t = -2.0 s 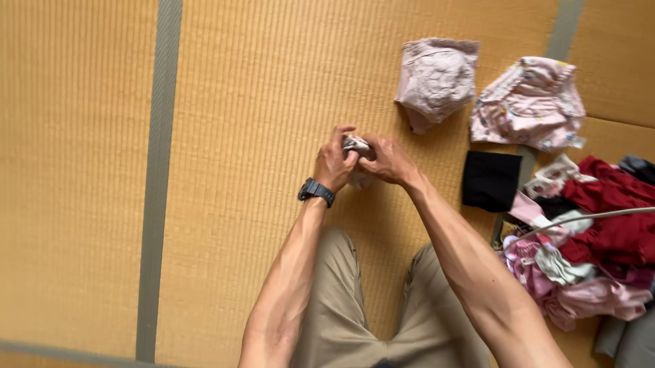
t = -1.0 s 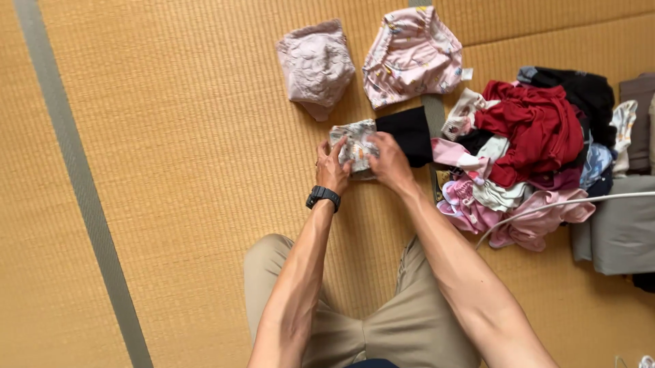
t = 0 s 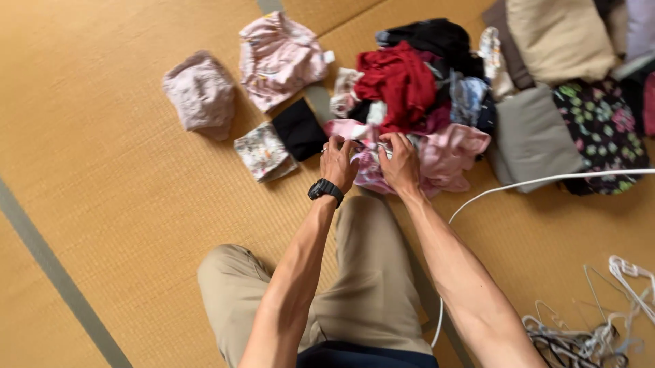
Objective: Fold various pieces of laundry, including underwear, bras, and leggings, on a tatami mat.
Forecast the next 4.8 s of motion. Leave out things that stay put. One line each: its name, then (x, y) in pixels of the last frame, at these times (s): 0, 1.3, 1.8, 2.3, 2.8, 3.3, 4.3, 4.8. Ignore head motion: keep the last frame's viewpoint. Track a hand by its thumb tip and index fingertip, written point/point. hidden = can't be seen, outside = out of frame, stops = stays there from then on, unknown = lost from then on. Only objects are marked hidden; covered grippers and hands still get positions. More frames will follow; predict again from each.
pink tank top: (448, 155) (356, 122) (190, 178) (80, 274) (161, 260) (126, 264) (117, 241) (55, 280)
left hand: (358, 162)/(356, 144) (319, 157)/(299, 149) (166, 195)/(157, 195) (100, 229)/(32, 225) (114, 263)/(102, 241) (35, 272)/(55, 259) (42, 260)/(55, 255) outside
right hand: (380, 147)/(383, 137) (402, 94)/(407, 87) (200, 123)/(212, 115) (145, 235)/(151, 225) (122, 266)/(108, 227) (113, 229)/(141, 215) (123, 160)/(126, 163) (105, 230)/(124, 220)

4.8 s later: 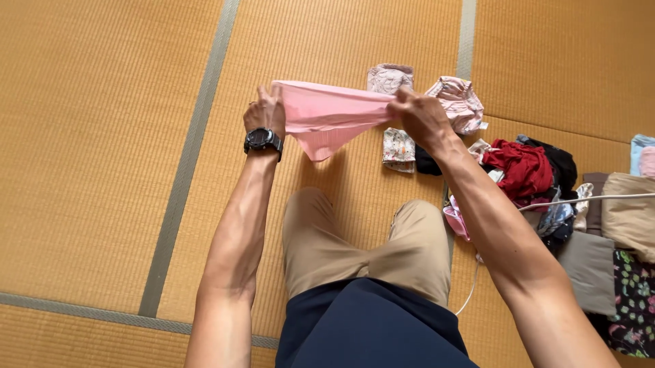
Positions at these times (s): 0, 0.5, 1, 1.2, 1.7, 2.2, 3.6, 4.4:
pink tank top: (327, 114) (343, 79) (342, 142) (334, 106) (338, 107) (343, 120) (321, 139) (361, 124)
left hand: (267, 103)/(271, 81) (266, 87)/(267, 51) (262, 88)/(260, 108) (244, 75)/(251, 79) (252, 105)/(265, 99) (266, 105)/(269, 100) (338, 89)/(333, 91) (349, 151)/(362, 158)
right hand: (389, 110)/(397, 114) (426, 68)/(421, 46) (423, 85)/(415, 76) (426, 86)/(417, 77) (425, 92)/(422, 91) (420, 94)/(422, 91) (332, 112)/(343, 95) (369, 90)/(375, 94)

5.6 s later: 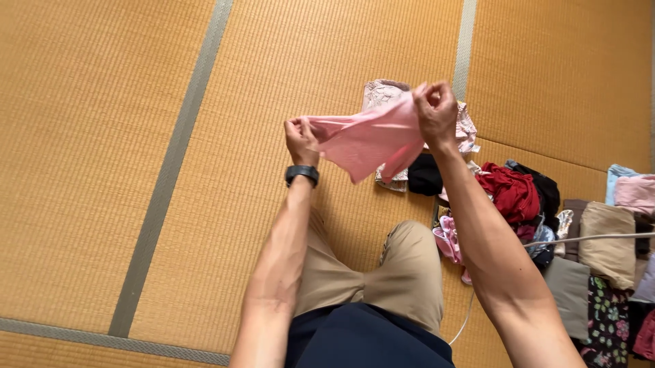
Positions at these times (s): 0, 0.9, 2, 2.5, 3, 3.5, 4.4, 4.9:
pink tank top: (370, 138) (353, 144) (380, 134) (347, 136) (342, 122) (340, 128) (328, 132) (335, 160)
left hand: (304, 116)/(304, 121) (306, 118)/(301, 108) (365, 101)/(362, 108) (323, 68)/(331, 69) (278, 86)/(278, 78) (272, 103)/(268, 106) (259, 140)/(269, 137) (315, 171)/(316, 163)
right hand: (422, 86)/(427, 94) (407, 123)/(405, 108) (399, 100)/(388, 98) (386, 170)/(384, 169) (386, 155)/(404, 148) (408, 127)/(419, 128) (400, 150)/(392, 146) (368, 166)/(374, 155)

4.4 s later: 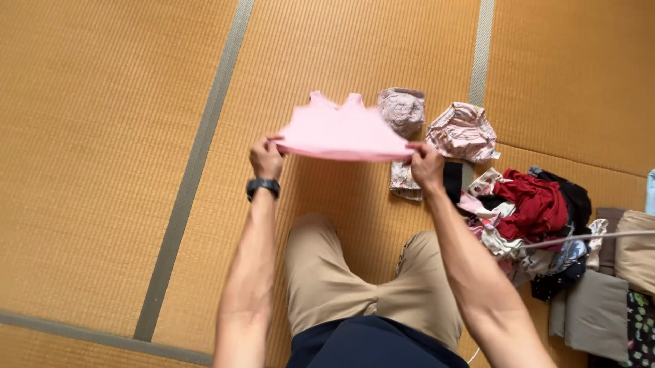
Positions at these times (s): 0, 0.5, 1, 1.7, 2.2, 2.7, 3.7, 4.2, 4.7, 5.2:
pink tank top: (342, 131) (349, 159) (351, 149) (362, 147) (354, 122) (346, 86) (334, 166) (332, 167) (335, 161) (327, 183)
left hand: (272, 141)/(282, 137) (329, 171)/(330, 162) (356, 159)/(359, 154) (349, 125)/(349, 119) (317, 82)/(316, 76) (315, 99)/(313, 97) (318, 159)/(309, 149) (326, 171)/(320, 176) (329, 172)/(318, 170) (321, 193)/(314, 194)
right hand: (416, 148)/(408, 144) (383, 165)/(389, 154) (365, 157)/(364, 153) (388, 151)/(390, 143) (399, 100)/(388, 100) (381, 116)/(376, 114) (355, 170)/(360, 167) (341, 169)/(340, 170) (340, 176)/(344, 170) (338, 191)/(341, 190)

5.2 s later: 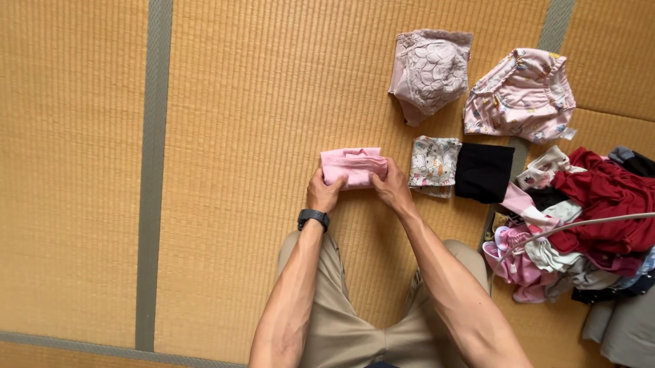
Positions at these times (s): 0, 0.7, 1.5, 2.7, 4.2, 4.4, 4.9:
pink tank top: (353, 168) (382, 162) (432, 156) (493, 178) stops
light gray leggings: (581, 276) (581, 276) (581, 276) (581, 276) (643, 267) outside outside
left hand: (346, 176)/(336, 172) (377, 175)/(374, 160) (412, 154)/(394, 139) (517, 259)/(523, 231) (603, 264)/(627, 248) outside outside
right hand: (371, 173)/(377, 166) (398, 141)/(378, 149) (431, 147)/(434, 136) (577, 272)/(598, 270) outside outside outside

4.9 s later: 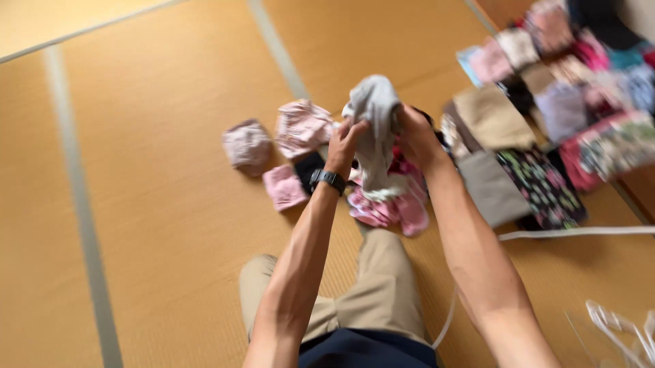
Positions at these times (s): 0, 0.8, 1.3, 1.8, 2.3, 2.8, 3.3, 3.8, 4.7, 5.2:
light gray leggings: (375, 128) (231, 187) (234, 199) (246, 201) (244, 193) (191, 147) (191, 152) (228, 191) (154, 164) (185, 203)
left hand: (360, 124)/(362, 129) (214, 184)/(185, 136) (216, 188)/(211, 178) (226, 190)/(216, 176) (206, 202)/(208, 190) (128, 199)/(143, 161) (153, 207)/(157, 173) (176, 213)/(180, 206) (70, 173)/(65, 178) (104, 208)/(94, 214)
right hand: (396, 103)/(384, 106) (227, 164)/(227, 166) (223, 169)/(218, 170) (237, 174)/(232, 180) (239, 169)/(223, 176) (223, 149)/(202, 137) (221, 163)/(212, 151) (235, 173)/(234, 171) (179, 117)/(182, 109) (194, 147)/(205, 141)

